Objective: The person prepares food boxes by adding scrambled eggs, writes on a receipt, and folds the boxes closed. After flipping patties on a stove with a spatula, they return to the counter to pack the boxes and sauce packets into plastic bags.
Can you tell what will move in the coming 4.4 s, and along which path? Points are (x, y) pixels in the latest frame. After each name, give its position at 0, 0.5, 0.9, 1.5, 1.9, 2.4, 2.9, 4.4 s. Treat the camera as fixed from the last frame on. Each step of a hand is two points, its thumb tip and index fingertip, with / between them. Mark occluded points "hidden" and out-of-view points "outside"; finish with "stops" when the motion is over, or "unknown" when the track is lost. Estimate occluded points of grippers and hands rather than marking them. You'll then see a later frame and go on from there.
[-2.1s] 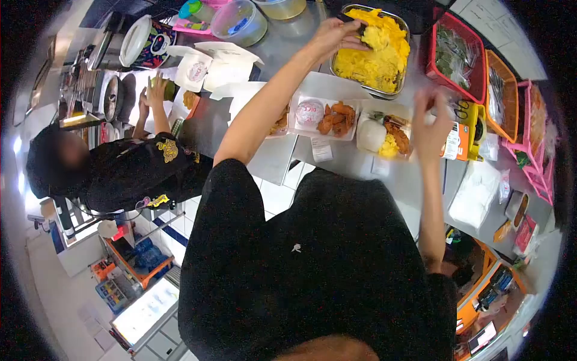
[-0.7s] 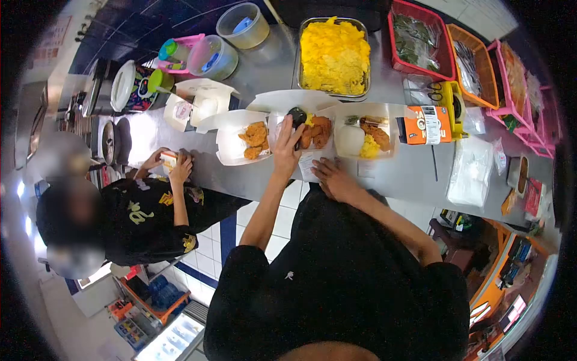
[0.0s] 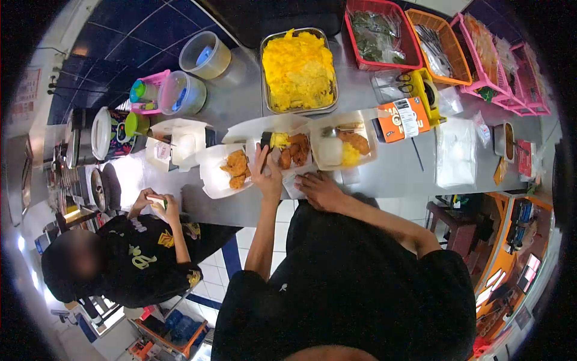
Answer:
black serving scoop: (266, 143) (277, 142) (274, 144) (264, 89) (313, 84) stops
left hand: (271, 157)/(267, 147) (277, 168)/(283, 150) (276, 167)/(279, 150) (259, 100)/(257, 96) (244, 154)/(246, 149) (287, 184)/(284, 173) (295, 200)/(286, 193) (290, 194)/(280, 188)
right hand: (309, 197)/(297, 184) (307, 195)/(298, 182) (307, 195)/(297, 182) (304, 196)/(296, 182) (303, 198)/(296, 184) (310, 201)/(302, 185) (441, 94)/(438, 93) (503, 83)/(503, 76)

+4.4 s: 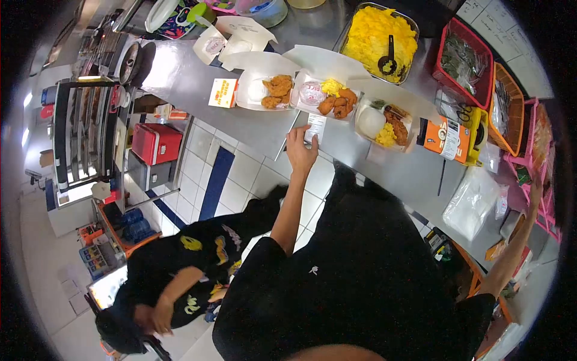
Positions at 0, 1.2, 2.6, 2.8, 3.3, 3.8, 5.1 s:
thin dark pen: (442, 177) (442, 177) (442, 177) (442, 177) (442, 177) (437, 186) (369, 161)
left hand: (315, 137)/(309, 127) (316, 136)/(306, 131) (315, 140)/(306, 132) (316, 141)/(307, 130) (315, 143)/(308, 124) (372, 172)/(373, 157) (377, 154)/(375, 154)
right hand: (540, 178)/(543, 175) (474, 222)/(475, 214) (526, 165)/(528, 161) (526, 164)/(528, 160) (519, 165)/(524, 163) (434, 195)/(438, 193) (385, 163)/(388, 147)

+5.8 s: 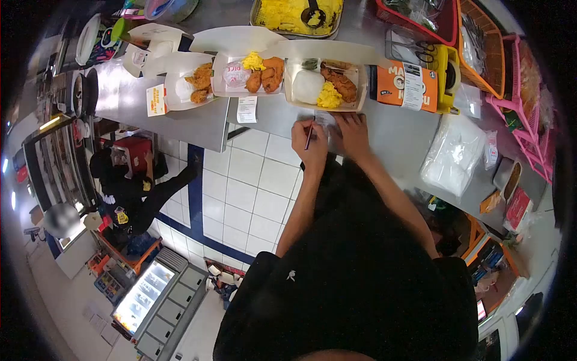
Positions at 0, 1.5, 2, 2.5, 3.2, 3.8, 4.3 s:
meal box with rice, chicken, egg and sauce packets: (325, 85) (325, 85) (325, 85) (323, 89) (338, 110) (345, 138) (345, 137)
paper order receipt: (325, 122) (323, 122) (323, 123) (323, 127) (275, 118) (354, 140) (350, 136)
thin dark pen: (310, 133) (319, 145) (296, 141) hidden hidden hidden (282, 98)
left hand: (317, 124)/(313, 125) (324, 134)/(320, 134) (299, 127)/(296, 125) (317, 133)/(309, 122) (276, 127)/(279, 122) (348, 145)/(353, 136) (339, 140)/(344, 125)
right hand: (333, 127)/(332, 109) (332, 128)/(328, 114) (333, 129)/(328, 116) (358, 61)/(347, 39) (355, 140)/(345, 122) (368, 150)/(374, 133) (358, 147)/(365, 133)

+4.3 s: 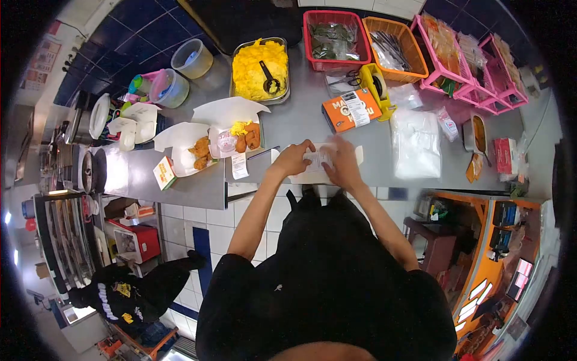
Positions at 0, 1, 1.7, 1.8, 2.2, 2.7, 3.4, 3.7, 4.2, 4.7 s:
meal box with rice, chicken, egg and sauce packets: (317, 164) (372, 171) (367, 169) (366, 168) (372, 170) (366, 170) (366, 169) (368, 171) (367, 166) (364, 165)
paper order receipt: (318, 159) hidden hidden hidden (375, 172) (370, 172) (372, 171) (371, 168) (370, 162) (367, 161)
left hand: (311, 164)/(312, 152) (386, 96)/(382, 102) (391, 110)/(389, 116) (387, 110)/(380, 116) (376, 154)/(367, 145) (368, 162)/(358, 159) (373, 159)/(365, 158) (375, 164)/(363, 164) (360, 157)/(339, 155) (356, 162)/(336, 155)
right hand: (326, 163)/(326, 149) (372, 194)/(375, 174) (370, 192)/(372, 171) (367, 192)/(369, 171) (371, 192)/(376, 173) (370, 192)/(375, 173) (368, 192)/(373, 176) (381, 179)/(390, 173) (390, 164)/(397, 163) (383, 167)/(389, 165)

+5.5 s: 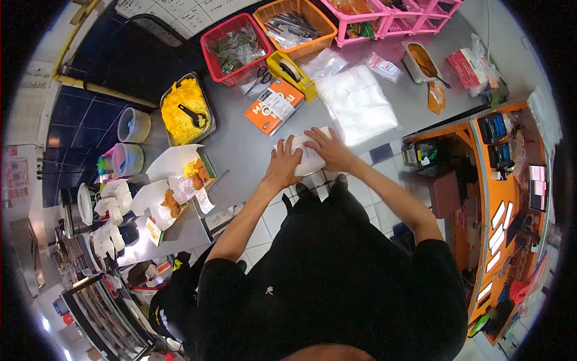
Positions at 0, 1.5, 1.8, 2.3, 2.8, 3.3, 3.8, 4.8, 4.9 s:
meal box with rice, chicken, egg and sauce packets: (308, 153) (295, 151) (299, 147) (305, 145) (307, 145) (309, 151) (328, 125) (391, 102) (402, 105)
paper order receipt: (308, 155) (303, 148) (306, 143) (303, 144) (310, 146) (338, 150) (386, 118) (445, 107) (456, 113)
left hand: (300, 178)/(296, 160) (307, 103)/(307, 107) (306, 139)/(304, 138) (308, 162)/(306, 159) (306, 163)/(307, 155) (324, 170)/(332, 131) (385, 138)/(387, 90) (448, 116)/(441, 101) (459, 134)/(454, 124)
right hand: (322, 171)/(306, 142) (314, 162)/(314, 141) (317, 164)/(314, 143) (315, 163)/(315, 142) (321, 166)/(315, 142) (352, 165)/(361, 138) (498, 191)/(501, 191) (526, 186)/(530, 189) (527, 187)/(530, 190)

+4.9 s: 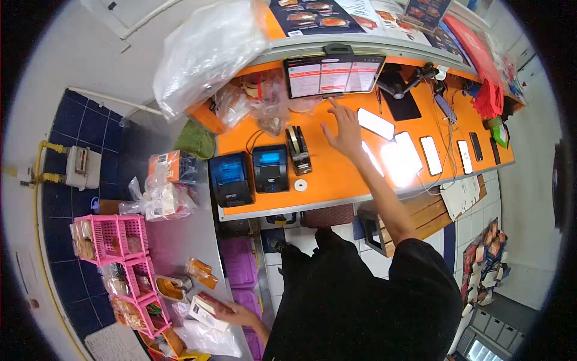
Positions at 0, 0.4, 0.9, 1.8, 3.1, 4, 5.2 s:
meal box with rice, chicken, egg and sauce packets: (210, 311) (211, 311) (211, 311) (211, 311) (207, 332) (205, 348) (205, 348)
left hand: (228, 298)/(218, 302) (291, 282)/(290, 280) (288, 280)/(287, 278) (297, 297)/(297, 295) outside outside outside
right hand: (325, 125)/(331, 111) (339, 111)/(343, 96) (340, 111)/(343, 97) (319, 148)/(320, 136) (224, 351)/(218, 348) outside outside

